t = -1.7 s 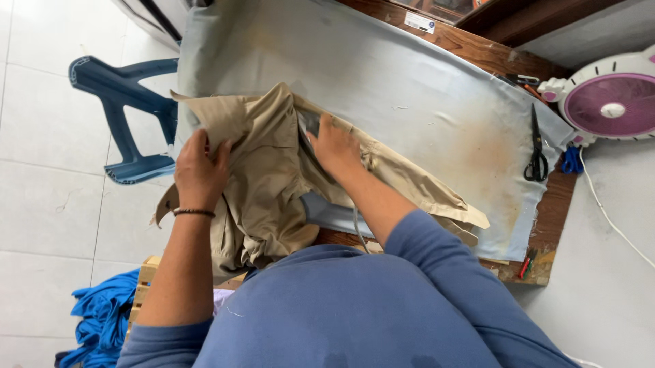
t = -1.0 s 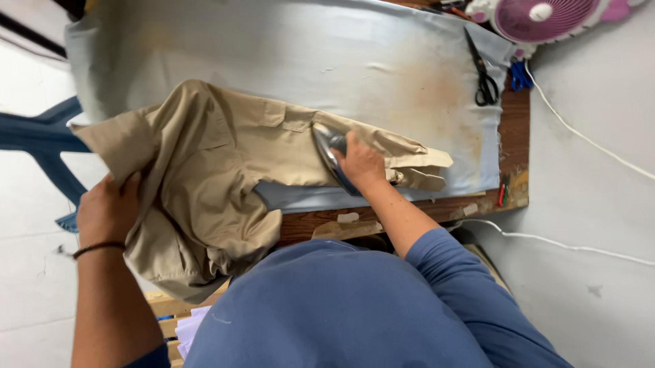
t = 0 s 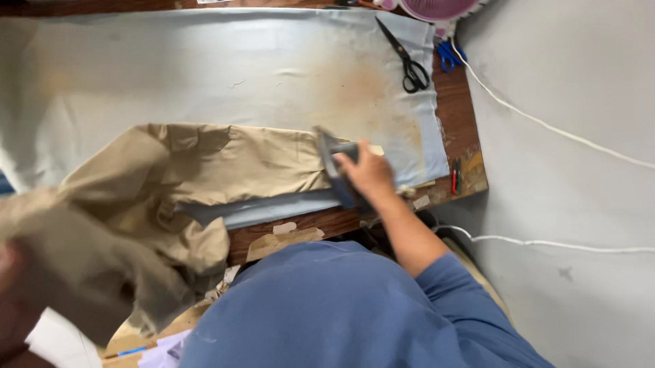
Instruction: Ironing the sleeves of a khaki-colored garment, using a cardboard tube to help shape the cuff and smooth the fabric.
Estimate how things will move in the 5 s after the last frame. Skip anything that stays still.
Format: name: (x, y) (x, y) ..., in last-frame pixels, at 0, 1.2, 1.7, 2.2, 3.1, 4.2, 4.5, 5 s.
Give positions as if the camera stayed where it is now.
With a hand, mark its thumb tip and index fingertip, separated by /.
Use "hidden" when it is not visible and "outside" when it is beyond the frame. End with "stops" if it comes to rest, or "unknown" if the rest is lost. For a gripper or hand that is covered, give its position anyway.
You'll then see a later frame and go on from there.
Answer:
khaki long-sleeved shirt: hidden (181, 109) outside (154, 93) (150, 132) (121, 145) (130, 165) (144, 150)
gray and chrome electric iron: (340, 169) (431, 152) stops
right hand: (336, 156)/(353, 152) (258, 124)/(244, 105) outside (333, 154)/(324, 134) (384, 186)/(386, 165) (398, 142)/(411, 142) (394, 152)/(402, 150) (395, 171)/(403, 172)

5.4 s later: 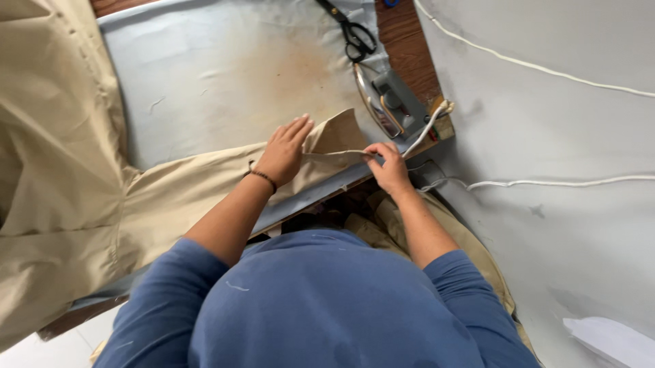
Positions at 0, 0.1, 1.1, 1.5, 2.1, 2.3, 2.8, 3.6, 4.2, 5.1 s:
khaki long-sleeved shirt: (87, 184) (88, 175) (106, 186) (96, 186) (90, 179) (73, 189) stops
gray and chrome electric iron: (388, 102) (388, 102) (388, 102) (380, 98) (345, 151) (338, 142) (303, 148) (262, 150) (184, 209) (183, 199)
left hand: (296, 148)/(311, 124) (315, 145)/(327, 121) (335, 163)/(337, 158) (331, 168)/(337, 159) (274, 196)/(267, 163) (212, 223)/(187, 196) (171, 246)/(133, 218) (118, 303)/(105, 279) (102, 319)/(96, 305) (60, 316)/(67, 311)
right hand: (364, 156)/(365, 151) (366, 157)/(365, 152) (347, 145)/(344, 138) (382, 88)/(390, 73) (339, 139)/(354, 128) (329, 130)/(346, 119) (288, 145)/(304, 132) (233, 146)/(254, 132) (150, 243)/(150, 223) (151, 236)/(151, 214)

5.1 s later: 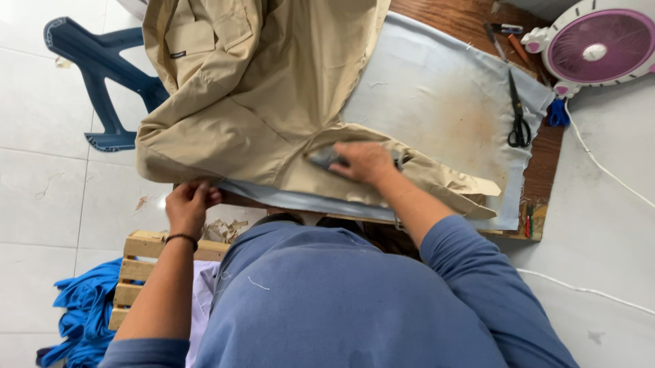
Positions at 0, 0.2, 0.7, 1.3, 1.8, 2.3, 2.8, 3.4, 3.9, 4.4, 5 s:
khaki long-sleeved shirt: (261, 102) (261, 102) (261, 102) (261, 102) (256, 85) (272, 87) (264, 94) (273, 87) (272, 85) (273, 101) (271, 98)
gray and chrome electric iron: (348, 158) (331, 172) (341, 163) (402, 158) (465, 119) (459, 121) stops
small red and green thread snips: (528, 222) (528, 222) (528, 222) (528, 222) (528, 222) hidden hidden (404, 137) (343, 118) (343, 131) (341, 128)
left hand: (206, 183)/(207, 183) (187, 188)/(196, 199) (236, 184)/(233, 188) (294, 187)/(303, 166) (328, 138)/(331, 130) (333, 128)/(329, 126) (328, 124)/(324, 127) (331, 125)/(327, 125) (331, 123)/(326, 125) (266, 186)/(263, 190) (305, 142)/(305, 138)
right hand: (330, 170)/(341, 154) (312, 190)/(316, 173) (324, 170)/(334, 156) (396, 156)/(413, 143) (445, 119)/(453, 104) (530, 193)/(540, 189) (524, 215)/(529, 215) (389, 144)/(391, 130) (343, 127)/(342, 121) (338, 140)/(339, 130) (336, 133)/(336, 128)

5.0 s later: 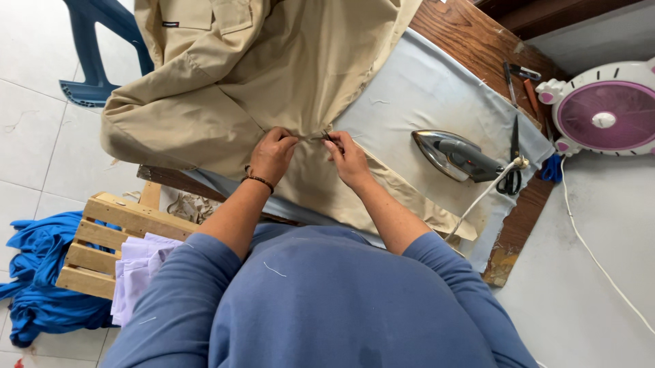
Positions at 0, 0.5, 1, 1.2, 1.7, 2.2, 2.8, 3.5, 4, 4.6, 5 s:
gray and chrome electric iron: (455, 156) (455, 156) (455, 156) (455, 156) (455, 156) (455, 156) (455, 156) (455, 156) (455, 156) (438, 151) (368, 203)
small red and green thread snips: (333, 141) (330, 139) (302, 144) (301, 145) (319, 152) (351, 185) (484, 245) stops
left hand: (293, 144)/(294, 141) (296, 141)/(289, 141) (295, 139)/(289, 140) (294, 138)/(289, 141) (269, 173)/(265, 169) (254, 235)/(251, 234) (294, 225)/(303, 214) (304, 235)/(312, 208) (305, 232)/(313, 207) (313, 243)/(320, 229) (269, 257)/(269, 249)
right hand: (327, 143)/(329, 137) (324, 142)/(329, 134) (304, 150)/(306, 142) (303, 148)/(304, 144) (319, 157)/(320, 149) (346, 190)/(349, 180) (481, 242)/(489, 242) (436, 207)/(437, 204) (449, 232)/(449, 226) (447, 164)/(458, 152) (364, 208)/(380, 196)

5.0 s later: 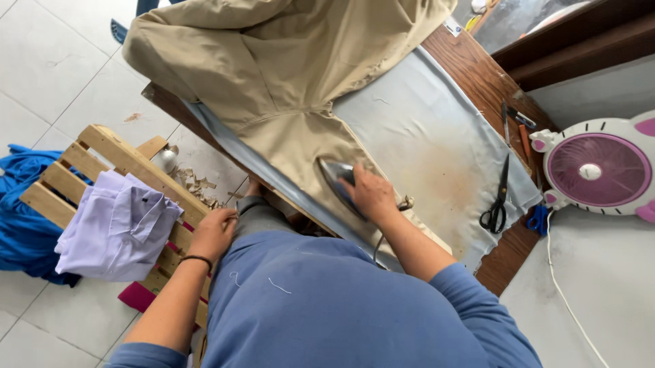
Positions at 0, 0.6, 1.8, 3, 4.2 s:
khaki long-sleeved shirt: (287, 66) (287, 66) (275, 64) (301, 72) (290, 92)
gray and chrome electric iron: (345, 186) (292, 154) (347, 178) (411, 241) (431, 274)
left hand: (235, 221)/(238, 213) (208, 271)/(206, 265) (202, 88)/(190, 91) (195, 90)/(192, 90) (207, 95)/(200, 101)
right hand: (339, 183)/(357, 178) (280, 150)/(301, 142) (348, 168)/(373, 166) (422, 224)/(432, 240) (423, 268)/(436, 284)

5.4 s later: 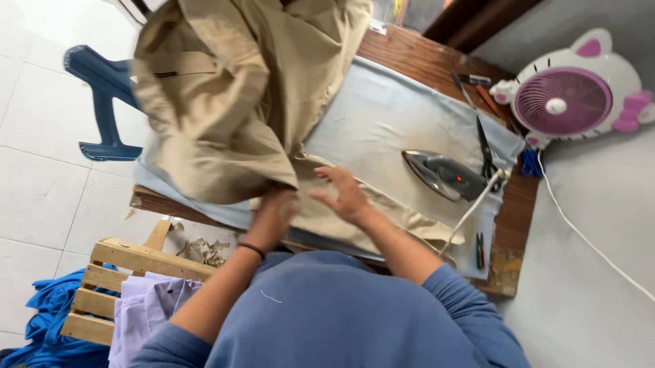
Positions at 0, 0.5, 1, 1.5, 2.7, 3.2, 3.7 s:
khaki long-sleeved shirt: (256, 107) (250, 116) (236, 106) (216, 90) hidden (334, 152) (366, 169)
left hand: (297, 206)/(297, 195) (200, 191)/(184, 190) (185, 185)/(186, 180) (172, 189)/(185, 183) (275, 148)/(197, 99) (336, 190)/(302, 123) (303, 194)/(333, 157)
right hand: (311, 196)/(317, 170) (289, 198)/(285, 180) (259, 119)/(258, 115) (243, 31)/(248, 36) unknown

